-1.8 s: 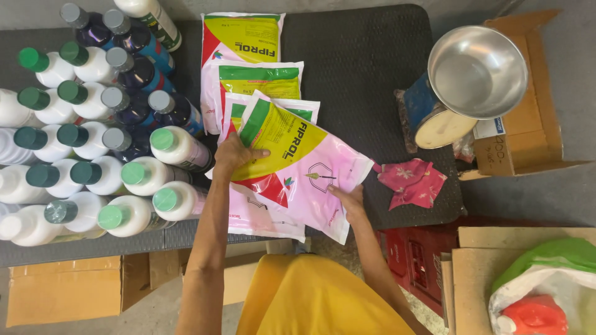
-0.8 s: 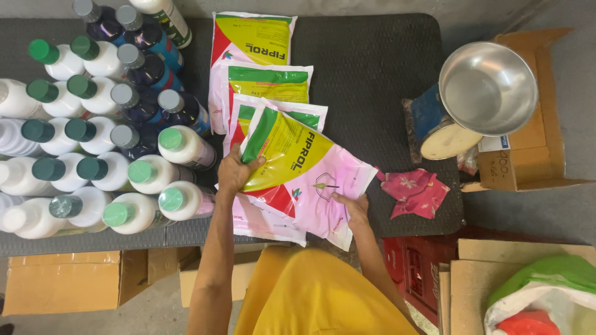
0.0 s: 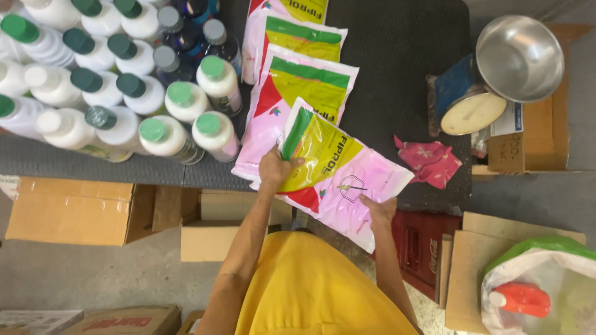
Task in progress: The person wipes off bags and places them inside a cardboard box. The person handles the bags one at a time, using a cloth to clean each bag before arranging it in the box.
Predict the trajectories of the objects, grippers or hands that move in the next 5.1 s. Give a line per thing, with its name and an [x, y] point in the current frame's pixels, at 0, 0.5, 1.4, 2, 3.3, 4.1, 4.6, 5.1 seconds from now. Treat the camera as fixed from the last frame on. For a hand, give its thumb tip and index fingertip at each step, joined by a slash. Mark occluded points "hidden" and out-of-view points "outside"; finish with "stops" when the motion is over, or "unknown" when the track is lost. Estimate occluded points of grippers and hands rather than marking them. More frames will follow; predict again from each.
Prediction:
pink and yellow Fiprol bag: [335, 177] [322, 261] [219, 233] [208, 200] [210, 208] stops
left hand: [304, 163]/[285, 152] [295, 244]/[282, 242] [215, 238]/[211, 238] [208, 202]/[206, 200] [217, 218]/[217, 216] [243, 224]/[243, 216] [238, 214]/[238, 206] [231, 197]/[227, 183]
right hand: [361, 196]/[381, 192] [357, 263]/[376, 255] [274, 231]/[285, 224] [258, 193]/[269, 182] [273, 211]/[276, 202] [283, 226]/[286, 219] [269, 226]/[270, 219] [294, 206]/[300, 200]

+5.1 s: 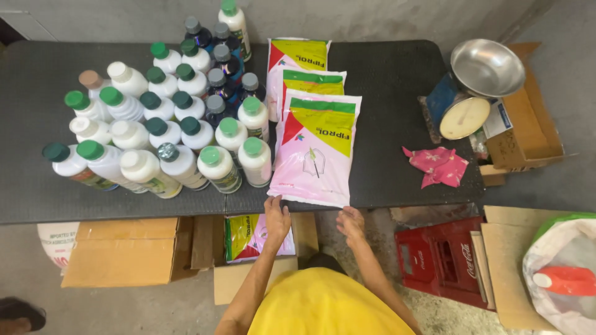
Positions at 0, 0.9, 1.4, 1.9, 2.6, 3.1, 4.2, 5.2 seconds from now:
pink floral cloth: [438, 166] [438, 166] [438, 166] [438, 166] [463, 191] [378, 166] [287, 113] [296, 169]
left hand: [285, 207]/[279, 196] [274, 194]/[262, 193] [285, 208]/[277, 204] [291, 193]/[284, 184] [303, 193]/[303, 182] [367, 195]/[355, 174] [310, 174]/[287, 156] [285, 201]/[281, 194]
right hand: [339, 211]/[343, 207] [334, 200]/[350, 190] [355, 197]/[361, 193] [436, 164]/[453, 161] [494, 192]/[497, 198] [408, 160]/[404, 156] [284, 126]/[282, 114] [297, 192]/[291, 177]

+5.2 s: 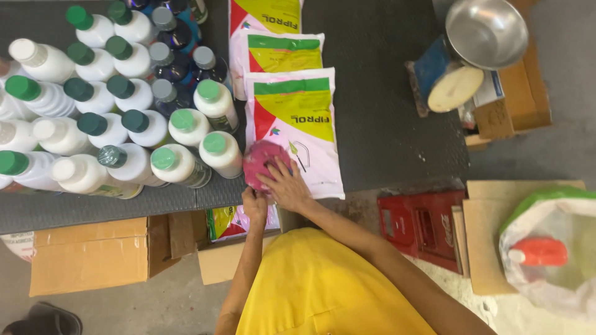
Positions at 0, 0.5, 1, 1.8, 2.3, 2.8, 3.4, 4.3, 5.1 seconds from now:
pink floral cloth: [264, 163] [339, 162] [324, 139] [282, 130] [263, 123] [280, 188] [373, 161] [413, 134] [413, 134]
left hand: [258, 191]/[253, 182] [262, 197]/[253, 182] [290, 184]/[290, 165] [266, 189]/[254, 176] [262, 195]/[257, 185] [252, 191]/[252, 184] [260, 183]/[251, 180] [265, 173]/[249, 169] [272, 155]/[262, 155]
right hand: [267, 189]/[260, 172] [333, 183]/[332, 168] [307, 161]/[313, 138] [278, 161]/[274, 140] [258, 150]/[255, 131] [290, 212]/[278, 197] [368, 171]/[374, 159] [323, 169]/[328, 146] [317, 167]/[330, 140]

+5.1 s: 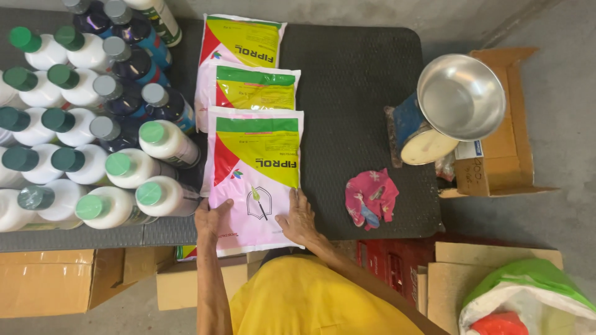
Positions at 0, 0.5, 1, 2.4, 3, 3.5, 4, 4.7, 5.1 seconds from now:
pink and yellow Fiprol bag: [254, 179] [274, 178] [334, 174] [347, 181] [264, 144] [264, 150] [255, 147] stops
pink floral cloth: [371, 197] [371, 197] [371, 197] [371, 197] [371, 197] [371, 197] [365, 196] [319, 192] [245, 187]
left hand: [230, 202]/[221, 198] [279, 211]/[262, 197] [370, 211]/[361, 200] [315, 167]/[309, 167] [228, 128]/[219, 130] [229, 133]/[217, 128] [231, 194]/[208, 189] [230, 193]/[217, 189] [226, 194]/[217, 193]
right hand: [277, 218]/[295, 189] [289, 214]/[299, 191] [357, 182]/[353, 171] [371, 198]/[373, 191] [294, 153]/[296, 150] [299, 155]/[306, 156] [355, 199]/[370, 180] [330, 181]/[334, 173] [242, 203]/[237, 177]

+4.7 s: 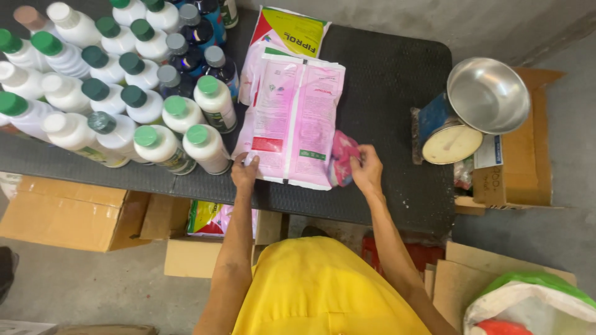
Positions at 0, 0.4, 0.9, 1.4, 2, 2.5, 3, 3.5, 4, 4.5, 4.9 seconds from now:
pink floral cloth: [344, 158] [282, 141] [266, 104] [295, 73] [279, 89] [318, 107] [305, 156] [258, 136] [312, 134] [316, 117] [320, 107]
left hand: [257, 158]/[246, 155] [254, 158]/[245, 158] [254, 135]/[238, 121] [263, 125]/[255, 113] [258, 129]/[250, 114] [259, 135]/[253, 119] [251, 145]/[241, 132] [231, 142]/[238, 138] [277, 149]/[277, 129] [288, 147]/[292, 132] [287, 147]/[291, 133]
right hand: [354, 156]/[358, 149] [271, 162]/[270, 137] [258, 126]/[254, 106] [287, 86]/[285, 69] [264, 106]/[264, 93] [313, 122]/[317, 98] [300, 178]/[302, 154] [251, 165]/[247, 142] [296, 137]/[317, 121] [319, 107]/[324, 105] [330, 98]/[331, 112]

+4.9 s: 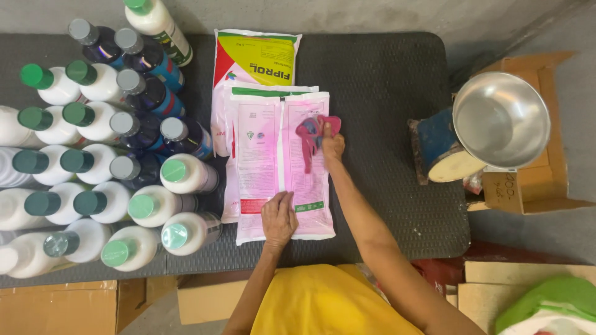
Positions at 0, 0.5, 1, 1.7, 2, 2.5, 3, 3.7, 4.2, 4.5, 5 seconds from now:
pink and yellow Fiprol bag: [282, 167] [282, 167] [288, 159] [285, 171] [287, 164] [287, 173] [292, 165] [330, 143] [340, 139] [346, 136] [372, 156]
pink floral cloth: [316, 136] [369, 198] [374, 202] stops
left hand: [288, 206]/[290, 191] [281, 216]/[275, 202] [246, 221]/[240, 216] [276, 248]/[275, 250] [271, 229]/[265, 223] [281, 228]/[275, 234] [320, 211]/[310, 222] [342, 168]/[345, 162] [288, 81]/[302, 79] [296, 78]/[305, 82] [354, 110]/[343, 124]
right hand: [325, 123]/[328, 135] [376, 190]/[392, 178] [297, 250]/[293, 250] [326, 219]/[320, 217] [322, 250]/[339, 227] [302, 255]/[294, 228] [318, 223]/[326, 201] [364, 176]/[374, 166] [380, 165]/[389, 156] [388, 160]/[396, 153] [406, 170]/[411, 166]

